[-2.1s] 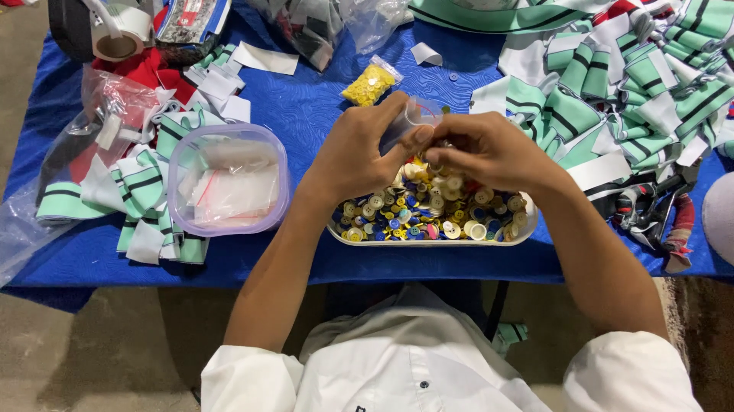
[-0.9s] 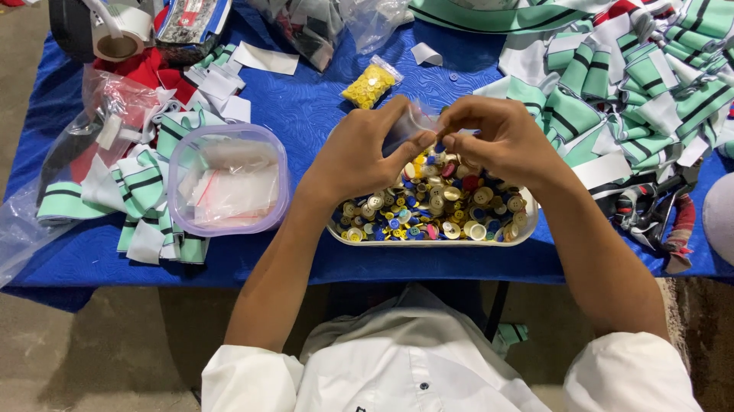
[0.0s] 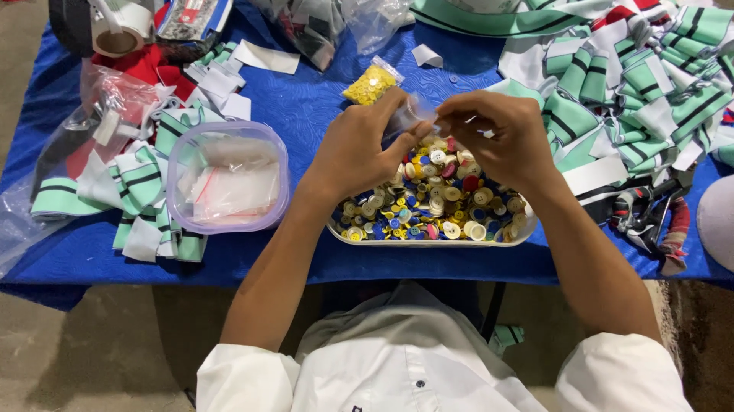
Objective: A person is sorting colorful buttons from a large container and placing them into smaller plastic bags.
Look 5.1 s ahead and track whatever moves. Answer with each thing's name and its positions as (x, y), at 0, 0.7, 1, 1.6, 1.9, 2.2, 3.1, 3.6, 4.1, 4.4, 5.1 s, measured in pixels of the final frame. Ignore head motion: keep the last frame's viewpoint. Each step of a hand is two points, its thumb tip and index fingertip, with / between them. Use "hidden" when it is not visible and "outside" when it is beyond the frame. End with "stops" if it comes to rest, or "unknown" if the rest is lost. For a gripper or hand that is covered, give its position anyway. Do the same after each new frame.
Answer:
right hand: (450, 120)/(438, 109) (435, 140)/(418, 134) (422, 179)/(414, 161) (436, 148)/(417, 141) (440, 134)/(420, 130) (438, 141)/(422, 132) (436, 140)/(421, 137) (445, 127)/(431, 119) (430, 163)/(413, 153) (432, 169)/(414, 157) (436, 162)/(422, 160)

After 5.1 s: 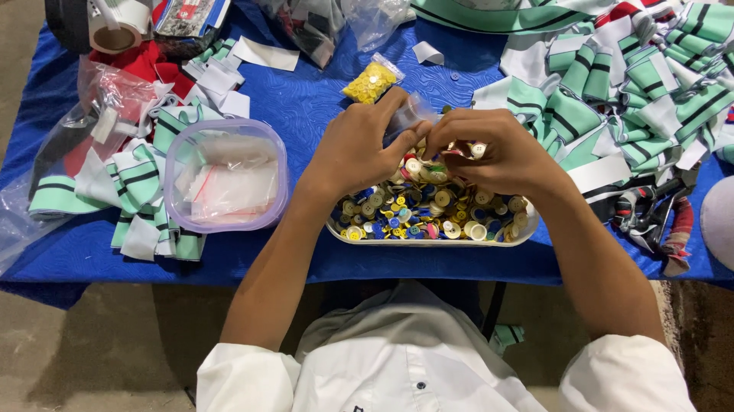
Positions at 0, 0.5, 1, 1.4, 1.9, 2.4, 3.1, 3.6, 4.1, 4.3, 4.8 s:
small clear zip bag of blue buttons: (408, 117) (411, 116) (417, 123) (423, 126) (420, 125) (420, 124) (414, 129) (417, 116) (414, 108) (415, 115) (410, 111)
left hand: (427, 128)/(411, 119) (430, 129)/(411, 118) (438, 154)/(427, 117) (432, 162)/(439, 112) (428, 159)/(435, 115) (428, 161)/(426, 132) (424, 154)/(410, 132) (418, 142)/(423, 126) (419, 132)/(422, 115) (428, 138)/(420, 121) (430, 129)/(423, 105)
right hand: (438, 159)/(424, 157) (454, 129)/(448, 112) (450, 122)/(447, 106) (446, 124)/(447, 114) (452, 118)/(449, 113) (453, 117)/(449, 113) (447, 125)/(438, 114) (450, 118)/(437, 92) (449, 128)/(439, 109) (433, 161)/(418, 142) (427, 178)/(411, 160)

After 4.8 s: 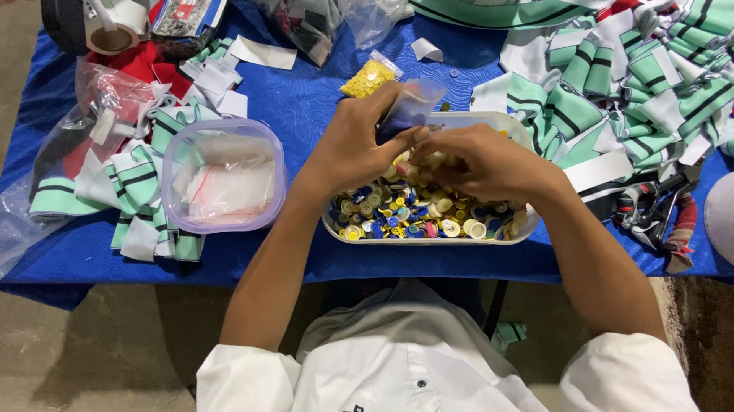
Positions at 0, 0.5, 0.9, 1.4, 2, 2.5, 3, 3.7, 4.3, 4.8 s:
small clear zip bag of blue buttons: (408, 110) (405, 100) (407, 103) (407, 105) (407, 106) (408, 116) (413, 134) (411, 132) (397, 115) (402, 113)
left hand: (429, 127)/(422, 104) (417, 119)/(417, 76) (421, 123)/(419, 79) (421, 124)/(420, 81) (420, 126)/(421, 81) (431, 133)/(418, 122) (435, 150)/(419, 142) (437, 147)/(427, 136) (424, 124)/(415, 117) (428, 125)/(413, 120)
right hand: (427, 177)/(411, 159) (434, 145)/(417, 150) (441, 134)/(417, 140) (438, 140)/(417, 139) (436, 144)/(421, 136) (443, 137)/(437, 133) (448, 131)/(441, 117) (454, 123)/(445, 111) (428, 196)/(412, 192) (428, 203)/(412, 190)

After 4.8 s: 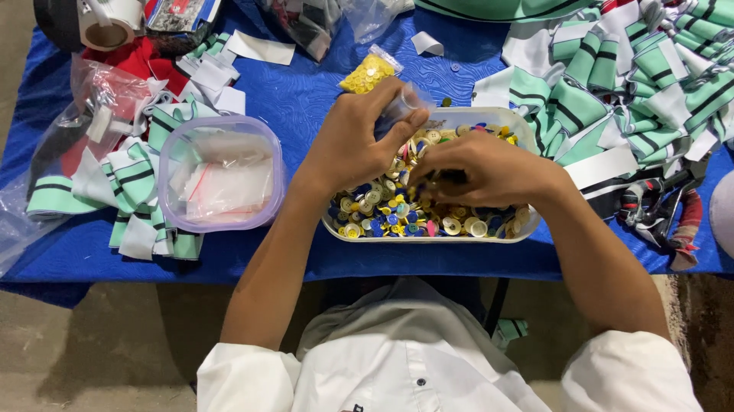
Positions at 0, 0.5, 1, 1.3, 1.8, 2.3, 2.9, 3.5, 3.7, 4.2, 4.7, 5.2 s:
small clear zip bag of blue buttons: (400, 106) (400, 111) (399, 111) (399, 111) (407, 113) (419, 124) (406, 102) (405, 100) (406, 102) stops
left hand: (427, 119)/(412, 114) (428, 122)/(413, 116) (427, 121)/(414, 116) (427, 121)/(416, 114) (433, 129)/(416, 119) (430, 159)/(432, 119) (427, 129)/(419, 91) (426, 125)/(417, 84) (426, 132)/(421, 88) (429, 122)/(418, 89) stops
right hand: (428, 198)/(411, 185) (449, 143)/(418, 135) (443, 139)/(420, 136) (444, 135)/(420, 126) (453, 120)/(442, 110) (473, 102)/(458, 88) (421, 186)/(406, 152) (450, 147)/(420, 133) (443, 132)/(423, 125) (448, 131)/(427, 119) (431, 178)/(411, 165) (430, 163)/(422, 152)

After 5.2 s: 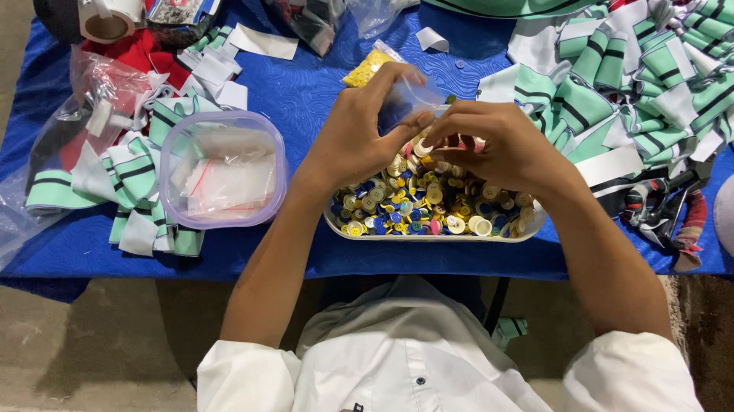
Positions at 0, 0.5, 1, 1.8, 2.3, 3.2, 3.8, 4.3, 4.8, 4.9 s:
small clear zip bag of blue buttons: (408, 102) (409, 105) (409, 105) (408, 107) (414, 116) (410, 94) stops
left hand: (433, 118)/(424, 88) (430, 123)/(425, 91) (435, 123)/(425, 94) (434, 124)/(426, 94) (437, 132)/(428, 114) (431, 134)/(426, 74) (430, 127)/(424, 72) (426, 124)/(425, 61) (427, 118)/(424, 67) (427, 117)/(423, 69)
right hand: (434, 159)/(426, 148) (436, 149)/(424, 137) (443, 140)/(429, 126) (442, 138)/(426, 126) (451, 117)/(447, 101) (464, 105)/(454, 95) (428, 194)/(411, 172) (431, 173)/(418, 158) (439, 143)/(424, 128) (443, 136)/(426, 122)

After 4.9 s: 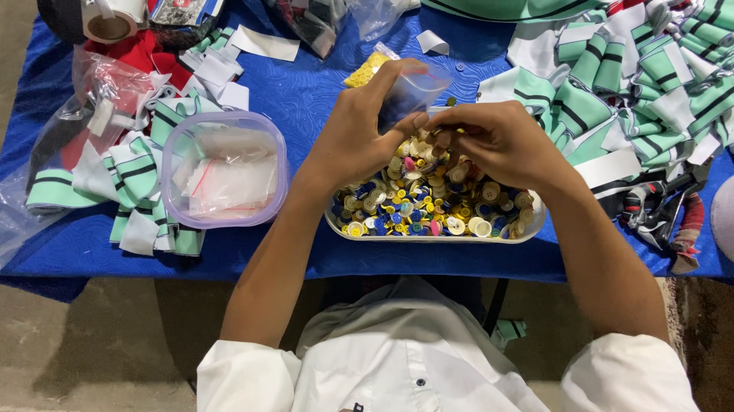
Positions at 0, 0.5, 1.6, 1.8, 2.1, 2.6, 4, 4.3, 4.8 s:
small clear zip bag of blue buttons: (412, 93) (411, 96) (412, 96) (412, 97) (411, 96) (412, 101) (414, 111) (413, 104) (423, 93)
left hand: (428, 119)/(425, 72) (426, 120)/(426, 75) (425, 119)/(426, 73) (425, 120)/(426, 75) (426, 120)/(426, 74) (430, 121)/(426, 77) (438, 127)/(433, 106) (435, 125)/(428, 87) (429, 136)/(433, 57)
right hand: (444, 138)/(427, 125) (446, 127)/(432, 122) (456, 124)/(438, 122) (447, 128)/(441, 123) (442, 134)/(445, 125) (442, 131)/(445, 120) (432, 155)/(419, 139) (428, 196)/(406, 162) (430, 186)/(418, 170)

